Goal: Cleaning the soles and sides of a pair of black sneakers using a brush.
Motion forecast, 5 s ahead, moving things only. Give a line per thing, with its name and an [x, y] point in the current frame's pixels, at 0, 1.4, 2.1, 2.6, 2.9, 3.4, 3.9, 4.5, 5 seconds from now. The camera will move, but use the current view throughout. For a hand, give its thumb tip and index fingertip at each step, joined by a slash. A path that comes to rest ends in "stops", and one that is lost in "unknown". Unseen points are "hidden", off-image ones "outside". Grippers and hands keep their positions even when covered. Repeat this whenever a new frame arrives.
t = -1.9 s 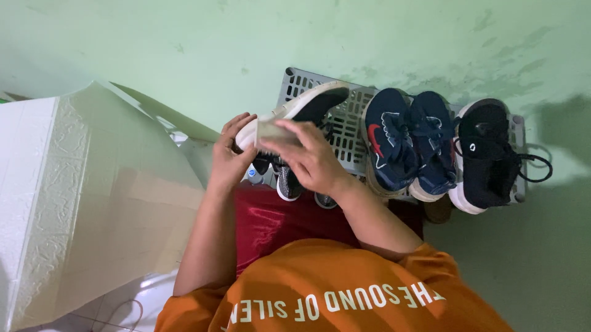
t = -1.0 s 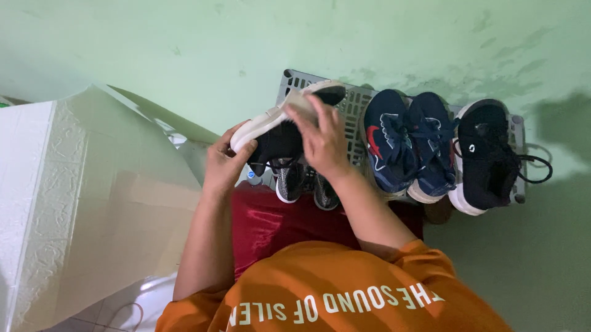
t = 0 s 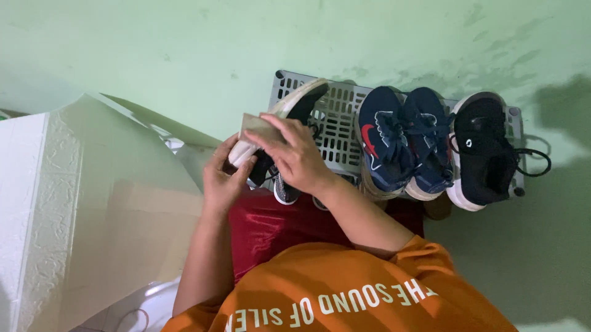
black sneaker with white sole: [284, 118] [268, 128] [286, 113] [276, 134] [285, 137] [287, 126] [280, 137] [276, 119] [272, 125]
beige scrub brush: [261, 130] [290, 92] [247, 139] [285, 99] [320, 80] [261, 123] [301, 78] [268, 122] [290, 89]
left hand: [257, 161]/[241, 139] [230, 148]/[224, 140] [242, 156]/[234, 141] [250, 157]/[239, 138] [260, 158]/[246, 138] [262, 159]/[246, 139] [253, 158]/[242, 138] [237, 149]/[230, 135] [265, 168]/[223, 112]
right hand: [270, 145]/[248, 135] [292, 107]/[279, 90] [255, 153]/[233, 143] [292, 112]/[273, 97] [319, 97]/[309, 74] [271, 140]/[247, 125] [307, 93]/[291, 73] [272, 140]/[254, 127] [295, 105]/[280, 85]

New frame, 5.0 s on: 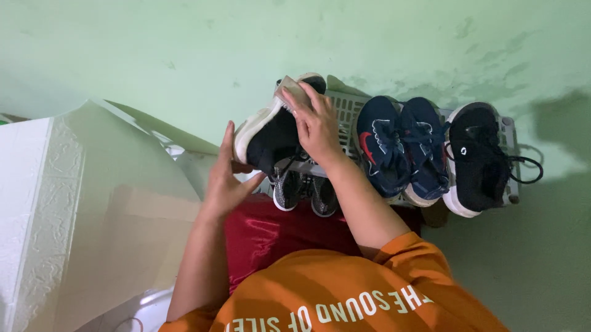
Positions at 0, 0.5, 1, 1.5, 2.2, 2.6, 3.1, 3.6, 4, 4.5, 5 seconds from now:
black sneaker with white sole: [274, 129] [280, 119] [278, 124] [267, 121] [266, 115] [280, 104] [261, 120] [268, 129] [269, 137] [281, 149] [284, 145]
beige scrub brush: [292, 95] [272, 123] [282, 113] [286, 111] [292, 124] [264, 136] [286, 130] [292, 121] [288, 126] [317, 118] [278, 132]
left hand: [266, 171]/[227, 116] [267, 166]/[250, 123] [264, 165]/[247, 123] [280, 140]/[250, 106] [280, 143]/[244, 112] [281, 138]/[248, 114] [269, 148]/[234, 124] [262, 150]/[239, 137] [257, 160]/[239, 149] [265, 179]/[249, 150] [263, 174]/[266, 157]
right hand: [296, 111]/[282, 92] [284, 138]/[268, 126] [291, 127]/[275, 111] [296, 131]/[281, 115] [298, 135]/[278, 125] [270, 152]/[249, 148] [288, 145]/[272, 134] [298, 140]/[285, 128] [295, 140]/[283, 134] [324, 131]/[312, 112] [288, 147]/[267, 133]

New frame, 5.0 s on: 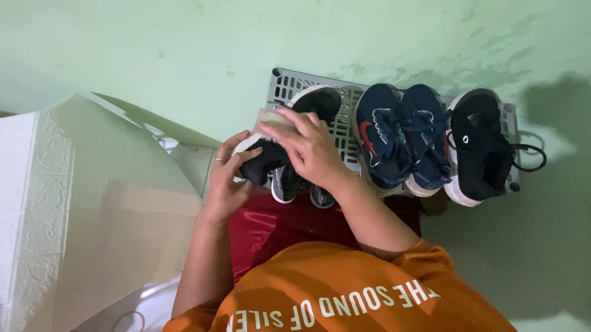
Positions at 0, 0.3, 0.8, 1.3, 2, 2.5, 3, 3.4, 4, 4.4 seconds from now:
black sneaker with white sole: [282, 136] [278, 140] [281, 133] [274, 138] [271, 143] [269, 140] [269, 143] [271, 143] [270, 138] [266, 132]
beige scrub brush: [274, 124] [289, 106] [319, 82] [275, 97] [258, 128] [286, 85] [280, 113] [279, 113] [302, 95] [276, 121]
left hand: [260, 168]/[263, 150] [255, 168]/[259, 151] [244, 174]/[266, 159] [241, 172]/[263, 163] [236, 176]/[258, 167] [232, 175]/[255, 161] [250, 173]/[234, 152] [267, 178]/[245, 136] [257, 168]/[238, 142] [251, 160]/[238, 143]
right hand: [285, 139]/[263, 124] [293, 121]/[277, 110] [325, 102]/[310, 94] [282, 116]/[262, 98] [268, 139]/[241, 132] [292, 102]/[276, 84] [286, 128]/[272, 112] [284, 126]/[266, 114] [308, 109]/[293, 90] [284, 134]/[261, 122]

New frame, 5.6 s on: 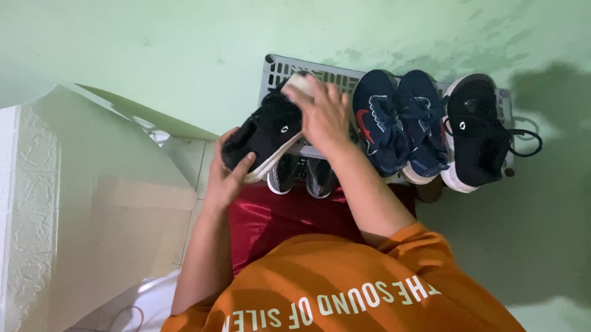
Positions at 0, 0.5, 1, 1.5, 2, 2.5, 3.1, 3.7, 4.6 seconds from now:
black sneaker with white sole: [271, 129] [279, 114] [272, 129] [268, 113] [258, 121] [257, 113] [257, 117] [268, 121] [271, 130]
beige scrub brush: [300, 89] [255, 136] [286, 93] [247, 151] [284, 100] [253, 136] [296, 90] [288, 118] [295, 97]
left hand: [255, 155]/[237, 130] [256, 161]/[236, 134] [264, 161]/[244, 131] [236, 148]/[233, 129] [226, 139]/[227, 138] [220, 142]/[219, 139] [222, 144]/[222, 139] [235, 147]/[233, 137] [259, 157]/[241, 129]
right hand: [304, 102]/[285, 89] [266, 145]/[243, 146] [291, 107]/[272, 91] [265, 158]/[237, 158] [290, 114]/[270, 100] [263, 146]/[237, 144] [302, 105]/[282, 88] [295, 132]/[277, 121] [301, 118]/[296, 113]

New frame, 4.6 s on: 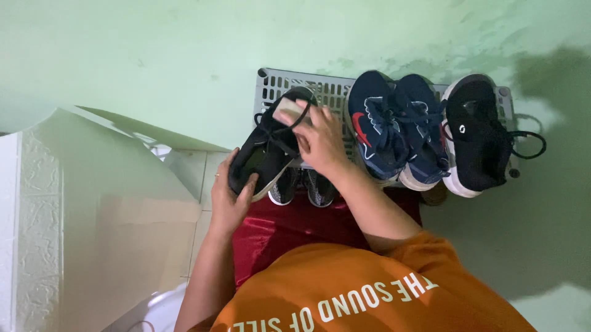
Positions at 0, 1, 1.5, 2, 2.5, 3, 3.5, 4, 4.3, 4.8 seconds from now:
black sneaker with white sole: [268, 148] [279, 146] [275, 134] [273, 141] [281, 142] [276, 143] [269, 136] [268, 136] [266, 134] [265, 132]
beige scrub brush: [290, 113] [311, 94] [316, 89] [290, 86] [294, 88] [280, 88] [269, 103] [286, 60] [276, 93] [281, 92]
left hand: [256, 175]/[237, 149] [264, 171]/[255, 142] [245, 171]/[251, 132] [265, 187]/[265, 143] [275, 145]/[260, 120] [274, 141]/[256, 119] [264, 135]/[247, 120] [262, 135]/[245, 119] [256, 131]/[238, 117] [254, 130]/[238, 116]
right hand: [297, 132]/[292, 128] [316, 97]/[314, 76] [322, 94]/[323, 70] [292, 106]/[277, 88] [300, 109]/[283, 88] [284, 108]/[267, 91] [277, 114]/[258, 105] [289, 78]/[274, 56] [286, 102]/[274, 78] [286, 108]/[276, 100]

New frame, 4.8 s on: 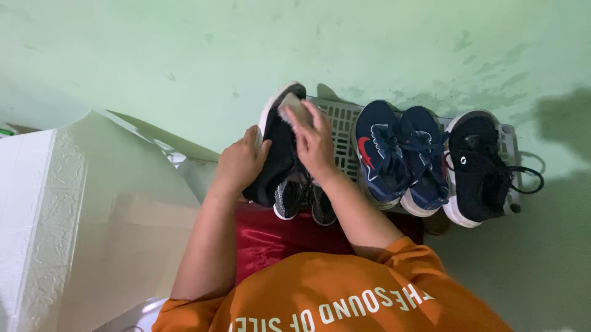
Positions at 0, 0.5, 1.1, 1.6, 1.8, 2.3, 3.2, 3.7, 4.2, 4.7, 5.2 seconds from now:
black sneaker with white sole: [277, 146] [280, 147] [286, 144] [277, 146] [277, 143] [283, 149] [291, 118] [284, 137] [287, 139] [285, 145] [276, 159]
beige scrub brush: [295, 111] [293, 110] [315, 82] [282, 123] [304, 113] [274, 126] [351, 76] [299, 123] [248, 194] [265, 152] [317, 119]
left hand: [267, 143]/[254, 129] [269, 146]/[254, 133] [278, 152]/[259, 133] [271, 148]/[255, 133] [268, 147]/[252, 134] [283, 160]/[264, 145] [278, 146]/[262, 122] [292, 170]/[267, 112] [274, 178]/[246, 122] [260, 189]/[240, 159] [257, 193]/[244, 164]
right hand: [298, 126]/[289, 118] [301, 124]/[289, 112] [318, 93]/[312, 68] [288, 140]/[271, 125] [307, 128]/[296, 110] [278, 143]/[259, 132] [359, 90]/[372, 44] [319, 141]/[309, 110] [262, 210]/[238, 206] [266, 166]/[248, 157] [324, 131]/[311, 111]

